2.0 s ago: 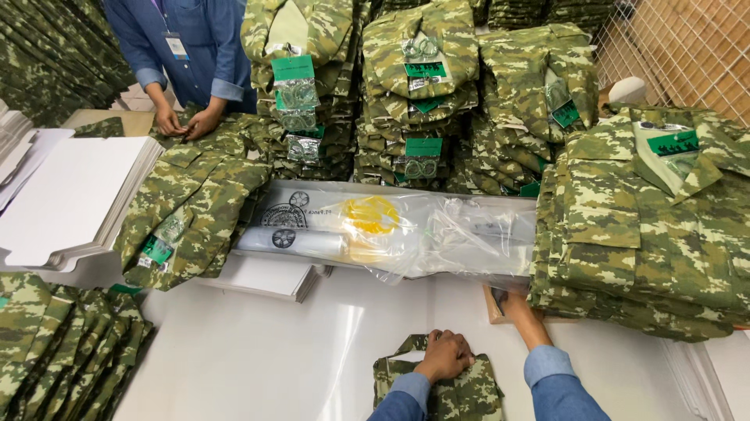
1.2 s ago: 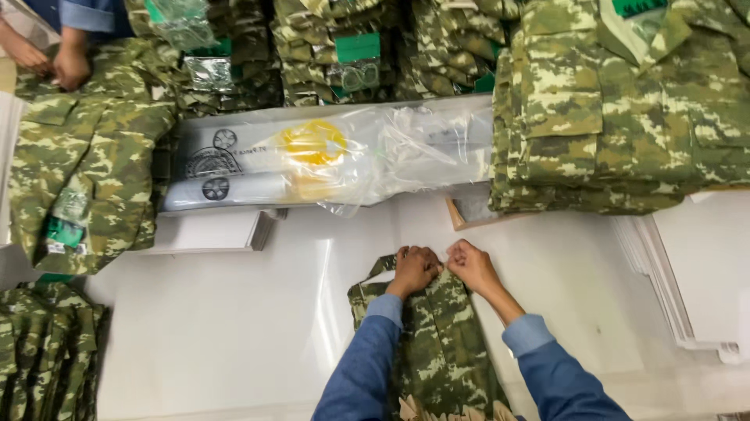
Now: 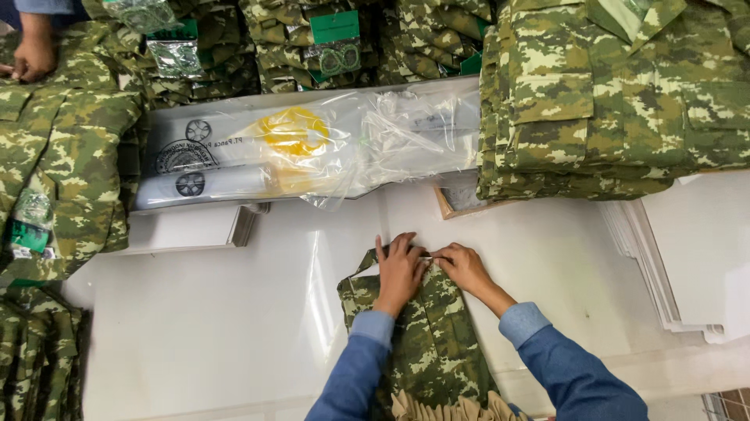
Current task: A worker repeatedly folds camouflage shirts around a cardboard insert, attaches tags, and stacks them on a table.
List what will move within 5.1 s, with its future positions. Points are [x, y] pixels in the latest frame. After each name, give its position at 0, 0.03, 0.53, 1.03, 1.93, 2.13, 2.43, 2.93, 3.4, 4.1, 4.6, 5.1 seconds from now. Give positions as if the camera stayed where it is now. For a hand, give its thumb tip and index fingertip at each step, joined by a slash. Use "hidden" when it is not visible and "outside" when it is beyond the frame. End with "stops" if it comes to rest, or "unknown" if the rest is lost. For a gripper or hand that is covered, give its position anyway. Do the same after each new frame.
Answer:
camouflage shirt: [420, 330] [421, 325] [413, 324] [351, 314] [349, 311] [351, 311] [354, 314] [358, 309] [361, 314] [609, 83] [645, 47] [602, 74]
left hand: [424, 265]/[418, 258] [418, 265]/[409, 254] [379, 376]/[365, 369] outside [308, 258]/[308, 235] [325, 284]/[334, 265] [347, 299]/[351, 280] [342, 291]/[348, 271] [309, 327]/[297, 328] [470, 121]/[428, 83] [543, 101]/[500, 71] [432, 412]/[438, 403]
right hand: [436, 263]/[432, 258] [436, 262]/[432, 257] [444, 320]/[452, 293] [365, 373]/[348, 349] [351, 287]/[366, 267] [357, 289]/[364, 271] [363, 285]/[369, 271] [363, 283]/[362, 268] [401, 289]/[412, 270] [738, 122]/outside [714, 56]/[734, 30] outside

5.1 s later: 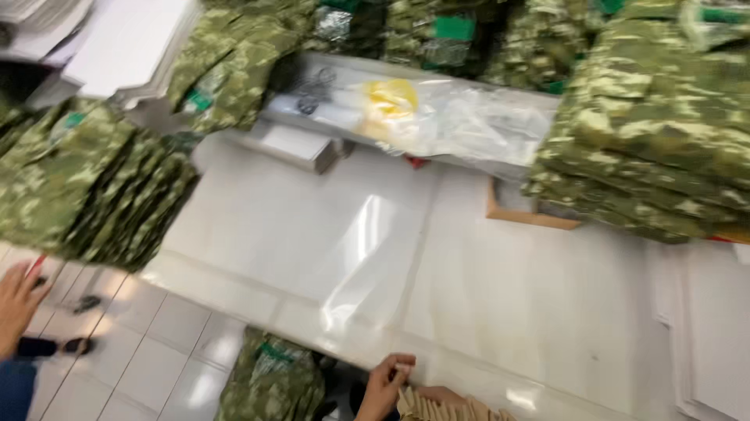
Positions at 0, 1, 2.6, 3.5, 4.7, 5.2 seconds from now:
camouflage shirt: [272, 380] outside outside [465, 324] [458, 321] [553, 344]
left hand: [410, 362]/[418, 364] [188, 404]/[187, 386] [253, 325]/[252, 324] [449, 277]/[451, 293] [411, 254]/[402, 258] [462, 200]/[458, 199]
right hand: [405, 399]/[398, 400] outside unknown

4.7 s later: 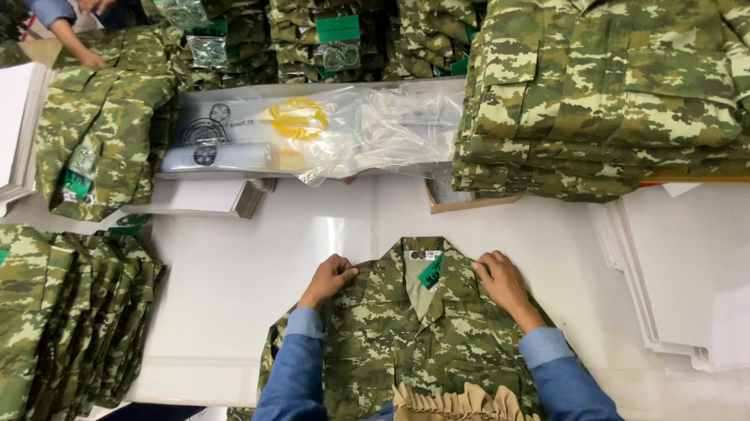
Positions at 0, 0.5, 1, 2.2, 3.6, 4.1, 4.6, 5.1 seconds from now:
camouflage shirt: [416, 345] [503, 350] [547, 415] [408, 318] [418, 317] [415, 305] [409, 303] [418, 304]
left hand: [361, 274]/[353, 281] [365, 253]/[364, 249] [328, 199]/[332, 216] [369, 264]/[347, 250] [377, 293]/[374, 268] [378, 286]/[374, 262] stops
right hand: [475, 271]/[480, 275] [705, 375]/[702, 374] outside [527, 239]/[547, 241] [546, 241]/[553, 233] [555, 285]/[561, 290] [524, 318]/[534, 307] [572, 310]/[570, 317]

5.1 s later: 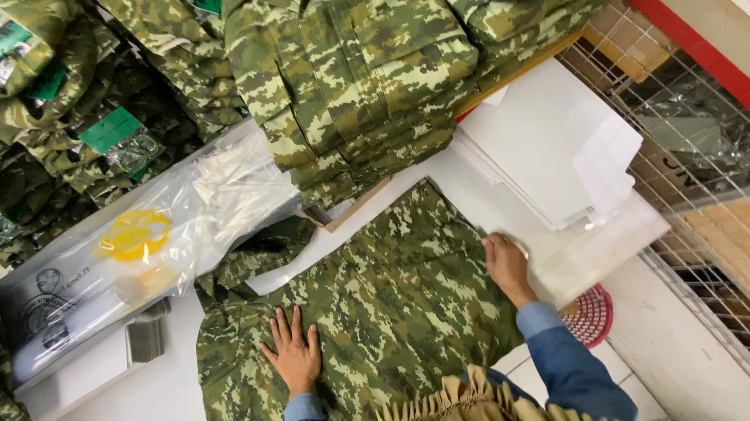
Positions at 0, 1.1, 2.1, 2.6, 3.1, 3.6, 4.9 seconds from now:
white cardboard insert: [548, 140] [548, 140] [548, 140] [550, 132] [482, 284] [316, 407] [287, 411]
left hand: [315, 329]/[298, 309] [315, 329]/[298, 310] [311, 313]/[295, 295] [311, 313]/[294, 294] [474, 381]/[443, 315] outside outside
right hand: [482, 241]/[485, 246] [455, 234]/[466, 234] [514, 204]/[538, 172] [535, 193]/[539, 178] [448, 292]/[439, 234] [378, 340]/[377, 315] [348, 362]/[363, 342]

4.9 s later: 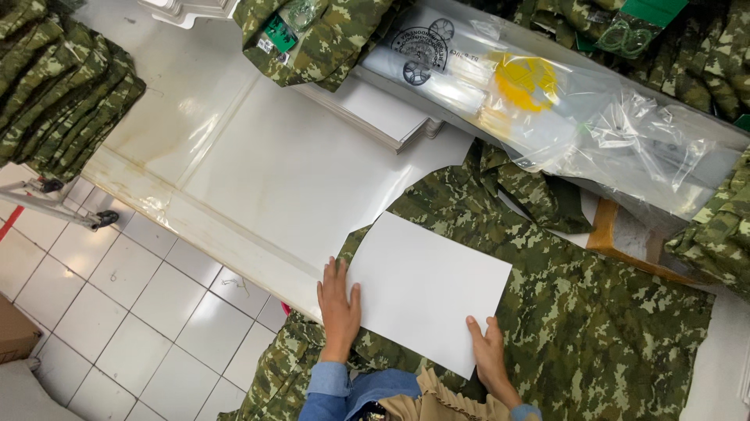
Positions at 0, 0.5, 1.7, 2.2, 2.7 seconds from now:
camouflage shirt: [516, 310] [516, 310] [516, 310] [501, 319] [502, 324]
left hand: [356, 289]/[343, 265] [402, 294]/[393, 266] [425, 304]/[425, 272] [423, 302]/[423, 270] [423, 301]/[415, 284]
right hand: [474, 322]/[486, 322] [473, 336]/[474, 341] [472, 348]/[481, 323] [523, 229]/[553, 209] [509, 392]/[504, 381]

